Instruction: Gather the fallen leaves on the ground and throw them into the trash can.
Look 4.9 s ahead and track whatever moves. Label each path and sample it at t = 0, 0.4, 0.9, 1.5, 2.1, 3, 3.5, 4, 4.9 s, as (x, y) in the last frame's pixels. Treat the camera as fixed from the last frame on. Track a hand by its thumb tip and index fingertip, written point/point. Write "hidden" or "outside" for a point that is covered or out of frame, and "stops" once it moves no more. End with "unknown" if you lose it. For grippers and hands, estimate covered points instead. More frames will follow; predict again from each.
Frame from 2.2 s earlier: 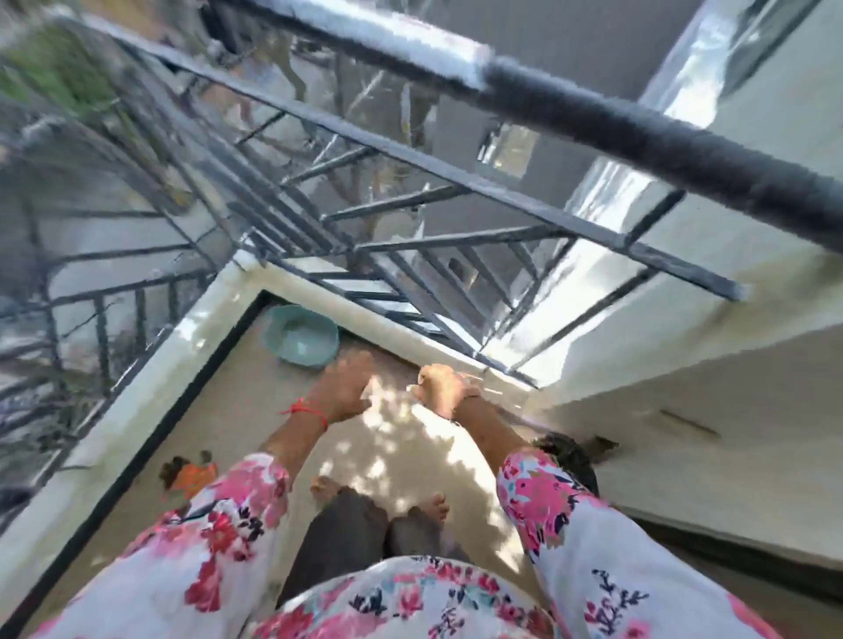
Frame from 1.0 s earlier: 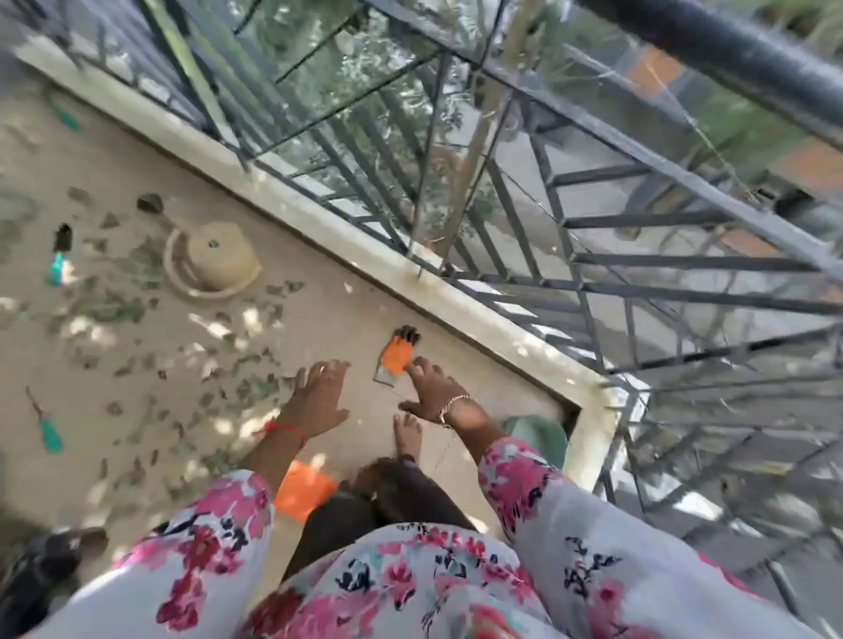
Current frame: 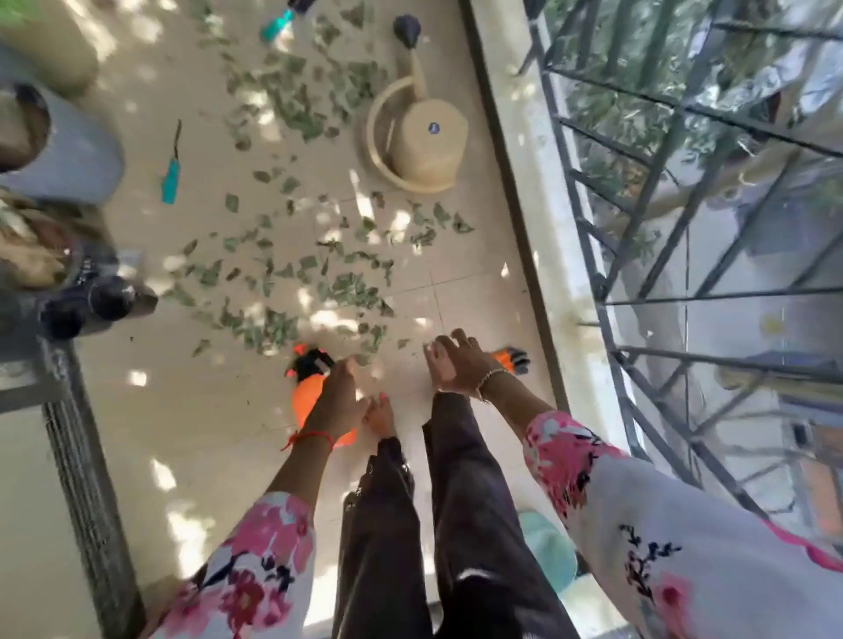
bunch of green leaves: (350, 290) (350, 290) (350, 290) (364, 273) (371, 268) stops
left hand: (361, 401)/(348, 362) (383, 379)/(359, 352) (378, 367)/(354, 363) (349, 286)/(342, 274) (374, 273)/(349, 255) (378, 278)/(349, 258) (378, 279)/(350, 258) (378, 279)/(350, 258) (377, 278)/(343, 257)
right hand: (441, 388)/(436, 338) (443, 334)/(433, 307) (426, 360)/(408, 355) (377, 306)/(362, 289) (395, 262)/(388, 243) (450, 230)/(469, 216) (409, 229)/(419, 208) (428, 214)/(447, 199) (367, 223)/(368, 199)

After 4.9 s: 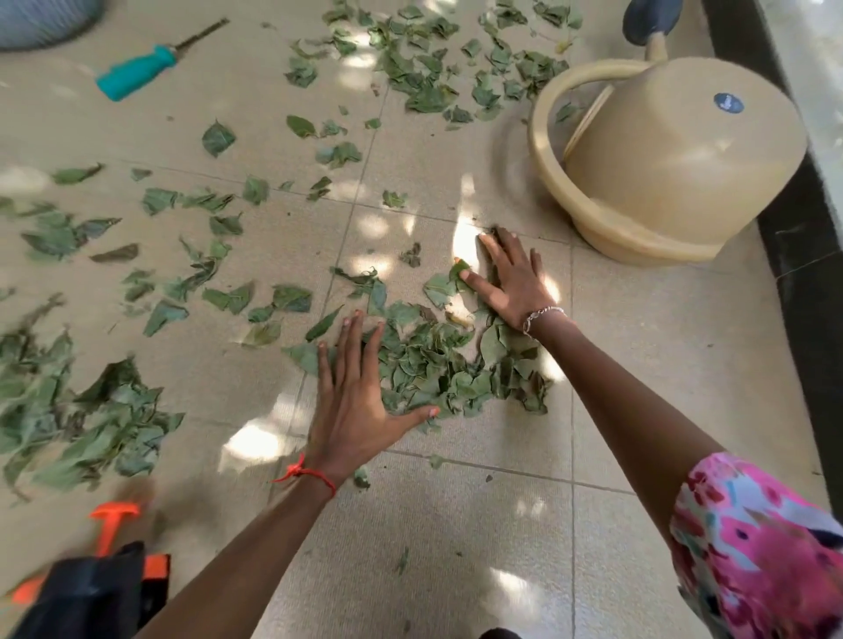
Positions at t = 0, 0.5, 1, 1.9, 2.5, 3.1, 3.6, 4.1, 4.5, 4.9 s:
bunch of green leaves: (441, 358) (431, 369) (426, 376) (445, 360) (392, 376) (372, 381) (323, 376) (294, 375) (289, 378) (299, 372)
small handful of green leaves: hidden hidden hidden hidden hidden hidden (405, 436) (417, 382) (440, 368) (423, 375)
left hand: (441, 402)/(378, 315) (423, 391)/(368, 316) (393, 346)/(349, 287) (457, 405)/(443, 312) (398, 332)/(429, 347) (371, 340)/(396, 344) (316, 344)/(328, 347) (284, 341)/(306, 350) (279, 343)/(299, 346) (290, 337)/(308, 344)
right hand: (461, 273)/(482, 232) (429, 313)/(428, 274) (430, 347)/(435, 286) (451, 402)/(456, 331) (401, 426)/(401, 363) (371, 421)/(384, 346) (366, 458)/(400, 321) (372, 399)/(374, 353) (375, 415)/(385, 354) (412, 385)/(441, 303)

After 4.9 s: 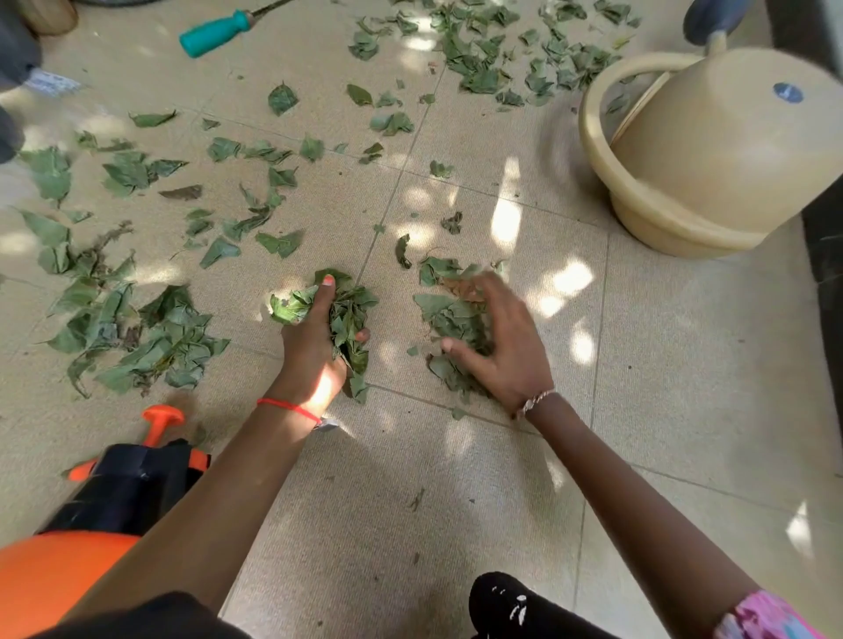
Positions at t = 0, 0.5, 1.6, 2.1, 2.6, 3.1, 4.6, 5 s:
bunch of green leaves: (335, 320) (326, 311) (341, 321) (345, 327) (362, 325) (375, 326) (378, 332) (382, 323)
small handful of green leaves: (454, 329) (459, 345) (431, 343) (415, 334) (438, 335) (471, 326) (454, 319) (476, 296)
left hand: (335, 277)/(349, 289) (326, 271)/(340, 287) (343, 279)/(356, 294) (343, 282)/(355, 307) (369, 281)/(375, 312) (381, 289)/(388, 307) (385, 289)/(393, 304) (387, 281)/(396, 297)
right hand: (444, 335)/(478, 265) (418, 259)/(445, 203) (410, 395)/(416, 304) (383, 351)/(399, 329) (412, 336)/(429, 328) (455, 317)/(469, 319) (413, 341)/(438, 318) (453, 290)/(470, 298)

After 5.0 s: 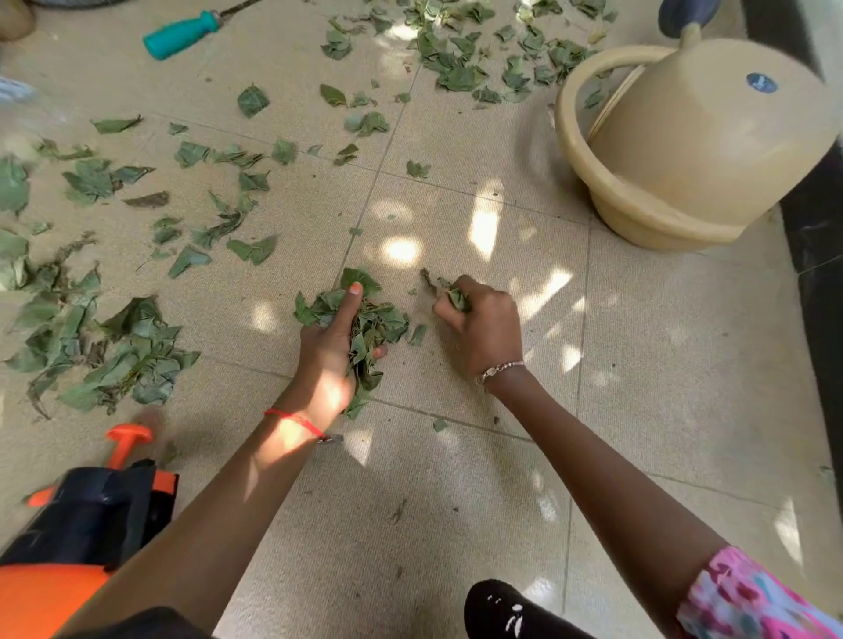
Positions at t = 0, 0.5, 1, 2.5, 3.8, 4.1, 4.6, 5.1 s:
bunch of green leaves: (358, 329) (374, 321) hidden hidden hidden hidden hidden hidden
small handful of green leaves: (454, 298) (477, 313) hidden hidden hidden hidden hidden hidden
left hand: (361, 286)/(373, 302) (370, 250)/(380, 275) unknown
right hand: (430, 293)/(449, 301) (460, 304)/(460, 335) unknown

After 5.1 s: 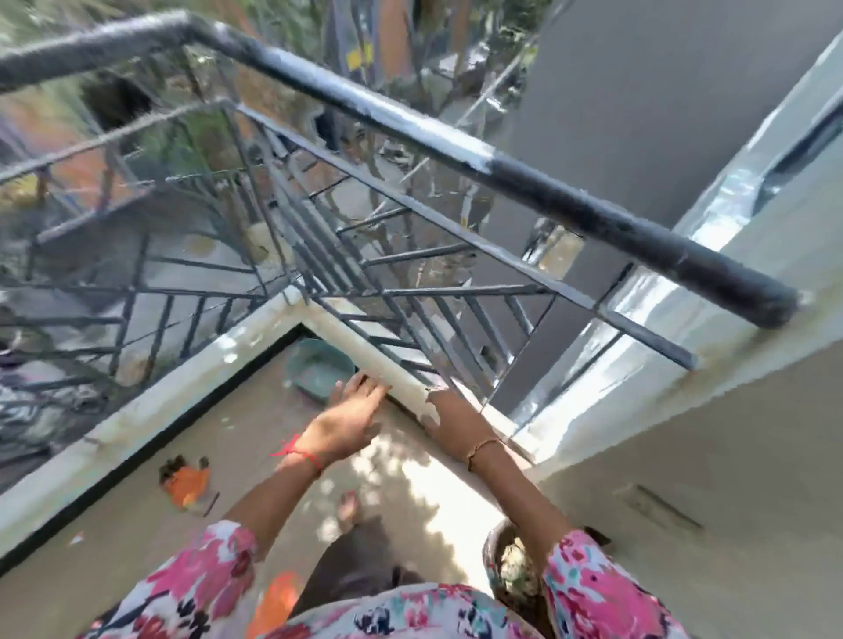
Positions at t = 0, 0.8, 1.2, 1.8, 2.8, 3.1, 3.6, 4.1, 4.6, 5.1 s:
left hand: (381, 421)/(386, 380) (130, 533)/(116, 539) (8, 618)/outside outside outside outside outside outside outside outside
right hand: (422, 412)/(427, 395) (161, 482)/(140, 450) (11, 539)/outside outside outside outside outside outside outside outside

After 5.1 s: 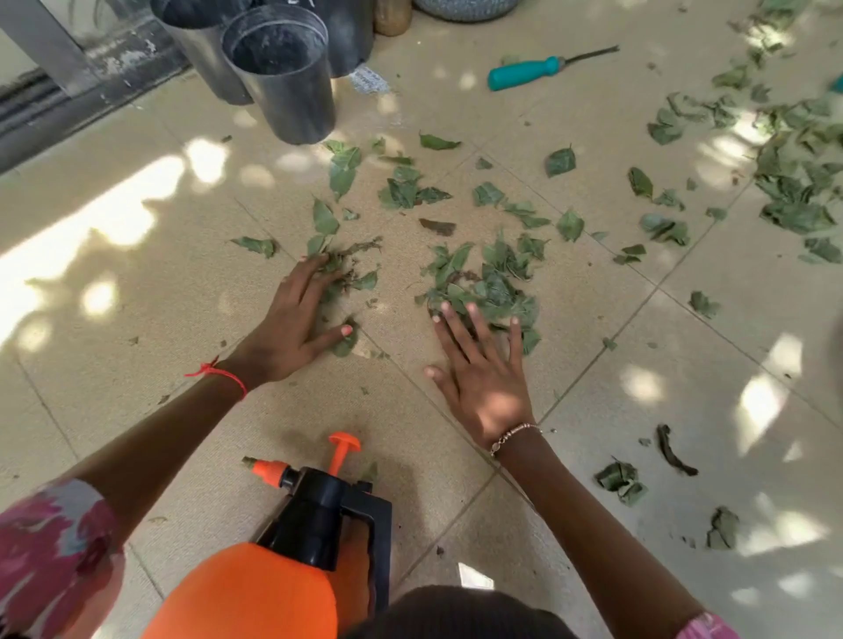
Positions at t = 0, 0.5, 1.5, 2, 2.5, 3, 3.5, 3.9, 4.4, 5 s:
pile of green and brown leaves: (481, 290) (474, 292) (486, 275) (485, 281) (482, 266) (460, 266) (441, 252) (438, 259) (445, 259) (460, 278)
left hand: (355, 326)/(339, 271) (303, 284)/(295, 249) (331, 253)/(276, 230) (375, 174)/(345, 139) (392, 251)/(365, 182) (392, 249)/(357, 186) (393, 243)/(357, 182) (389, 241)/(356, 184) (393, 250)/(365, 193) (394, 261)/(366, 192)
right hand: (428, 362)/(436, 310) (365, 331)/(367, 290) (422, 294)/(457, 261) (422, 295)/(457, 264) (428, 292)/(458, 259) (520, 156)/(540, 149) (449, 158)/(460, 144) (395, 136)/(405, 139) (439, 170)/(450, 175) (531, 215)/(558, 192)

